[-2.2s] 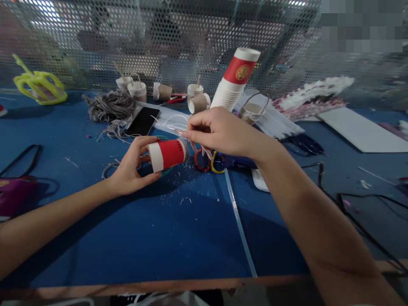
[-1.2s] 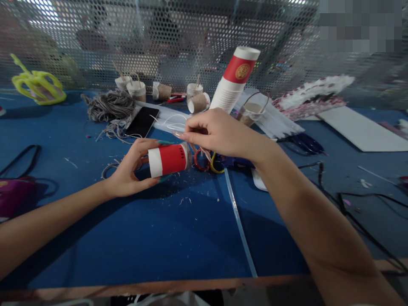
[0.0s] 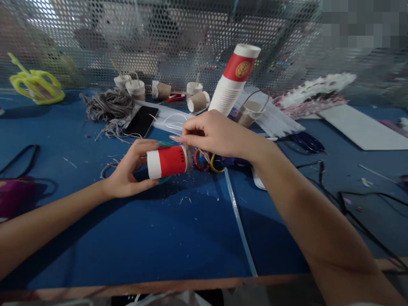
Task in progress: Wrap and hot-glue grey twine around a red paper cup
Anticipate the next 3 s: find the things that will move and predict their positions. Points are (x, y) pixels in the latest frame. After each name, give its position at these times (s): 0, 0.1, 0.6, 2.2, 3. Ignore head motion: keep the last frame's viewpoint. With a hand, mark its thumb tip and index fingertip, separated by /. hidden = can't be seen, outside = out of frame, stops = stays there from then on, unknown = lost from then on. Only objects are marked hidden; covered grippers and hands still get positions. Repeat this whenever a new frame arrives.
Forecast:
red and white paper cup: (169, 162) (168, 160) (167, 157) (165, 151) (163, 149)
blue hot glue gun: (233, 162) (233, 162) (233, 162) (233, 162) (231, 139)
grey twine strand: (189, 152) (188, 151) (186, 151) (190, 164) (187, 159)
left hand: (159, 180)/(160, 149) (158, 179)/(159, 147) (159, 175)/(158, 149) (158, 166)/(154, 148) (158, 168)/(151, 140)

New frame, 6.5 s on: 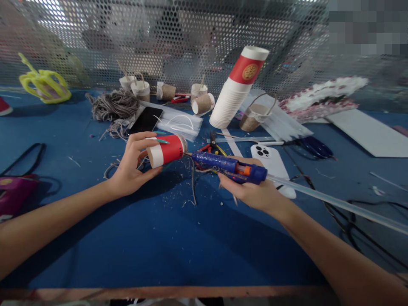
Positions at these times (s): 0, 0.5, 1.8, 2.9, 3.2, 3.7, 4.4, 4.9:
red and white paper cup: (167, 150) (171, 157) (167, 153) (172, 159) (173, 160) (173, 161) (170, 157) (168, 155)
blue hot glue gun: (228, 167) (236, 163) stops
left hand: (160, 165)/(158, 144) (164, 169)/(164, 159) (161, 165)/(159, 151) (164, 170)/(165, 164) (165, 172)/(167, 168) (163, 173)/(169, 171) (164, 169)/(164, 162) (165, 167)/(161, 155)
right hand: (219, 174)/(224, 180) (223, 171)/(233, 179) stops

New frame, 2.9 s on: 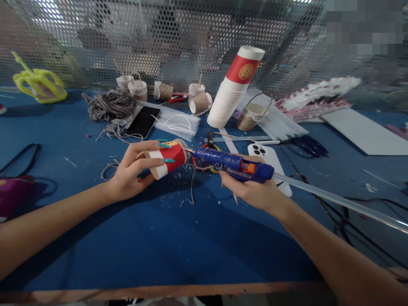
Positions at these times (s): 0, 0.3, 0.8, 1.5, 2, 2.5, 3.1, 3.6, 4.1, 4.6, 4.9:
red and white paper cup: (169, 158) (171, 160) (171, 161) (168, 156) (165, 154) (164, 152) (163, 151) (163, 149) (163, 149) (163, 151) (160, 147)
blue hot glue gun: (233, 163) (234, 163) (233, 163) (233, 164) (232, 164) (230, 165) (229, 165) (240, 156) (226, 156) (229, 167) (229, 167)
grey twine strand: (194, 170) (194, 170) (194, 170) (193, 168) (192, 167) (191, 166) (190, 165) (188, 163) (188, 162) (186, 162) (181, 142)
left hand: (161, 169)/(162, 164) (162, 171)/(164, 168) (161, 173)/(166, 170) (161, 169)/(161, 162) (162, 166)/(158, 154) (159, 167)/(154, 149) (159, 168)/(153, 145) (158, 166)/(152, 142) stops
right hand: (220, 173)/(233, 179) (221, 172)/(232, 179) (220, 172)/(230, 180) (221, 172)/(232, 179) (221, 173)/(230, 180) (220, 174)/(232, 180) (220, 175)/(232, 180) (221, 162)/(227, 167) (232, 167)/(228, 151) (202, 157)/(188, 180) (187, 132)/(215, 152)

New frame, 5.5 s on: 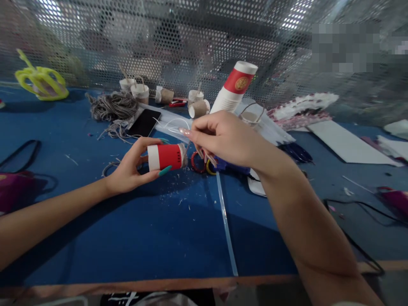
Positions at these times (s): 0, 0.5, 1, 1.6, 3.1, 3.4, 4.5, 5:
red and white paper cup: (167, 157) (171, 163) (172, 164) (171, 166) (172, 170) (174, 166) stops
grey twine strand: (186, 150) (190, 156) (191, 159) (190, 161) stops
left hand: (161, 172)/(161, 143) (163, 180)/(166, 150) (165, 183)/(168, 153) (163, 183)/(168, 156) (160, 183)/(169, 165) (162, 179)/(171, 162) (162, 178)/(163, 149) (162, 180)/(164, 156)
right hand: (182, 131)/(206, 149) (180, 134)/(202, 148) (176, 136)/(198, 150) (173, 138)/(192, 153) (175, 146)/(199, 153) (177, 145)/(200, 152) (176, 147)/(195, 156) (177, 149)/(197, 157)

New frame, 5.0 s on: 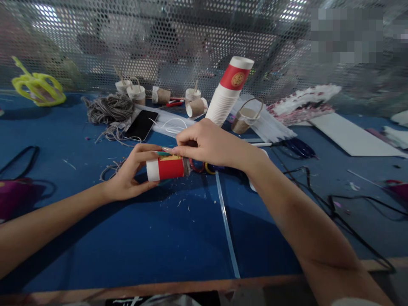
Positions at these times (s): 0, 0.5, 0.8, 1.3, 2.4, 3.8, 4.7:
red and white paper cup: (168, 167) (169, 169) (168, 170) (168, 170) (171, 165) (165, 151) (162, 157)
blue hot glue gun: (226, 170) (226, 170) (226, 170) (226, 170) (226, 170) (226, 170) (220, 159)
grey twine strand: (187, 165) (187, 166) (187, 167) (188, 167) (190, 160) (183, 155) (180, 157)
left hand: (159, 182)/(160, 157) (159, 181)/(159, 161) (159, 182)/(160, 162) (157, 181)/(161, 163) (160, 177)/(165, 165) (155, 165)/(154, 145) (158, 175)/(153, 145)
right hand: (172, 150)/(192, 157) (172, 151)/(193, 158) (172, 153)/(193, 158) (173, 151)/(195, 157) (174, 140)/(201, 145) (243, 178)/(241, 162) (230, 167)/(228, 156)

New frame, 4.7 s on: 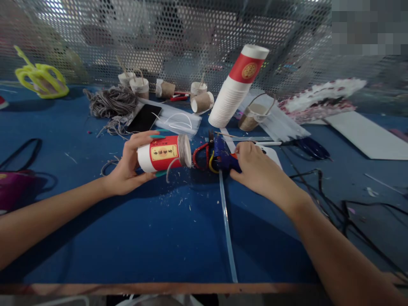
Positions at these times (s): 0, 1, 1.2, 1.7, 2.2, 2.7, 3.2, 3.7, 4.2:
blue hot glue gun: (226, 158) (243, 159) (234, 165) (229, 168) stops
left hand: (159, 172)/(154, 141) (158, 159)/(165, 152) (159, 161)/(166, 156) (158, 162)/(166, 157) (159, 162)/(167, 157) (158, 161)/(165, 156) (160, 161)/(166, 156) (159, 160)/(164, 151) (159, 161)/(163, 149)
right hand: (235, 166)/(234, 154) (218, 166)/(225, 167) (215, 169)/(220, 174) (218, 172)/(223, 179) (219, 172)/(225, 179) (221, 172)/(229, 180) (221, 174)/(231, 180) stops

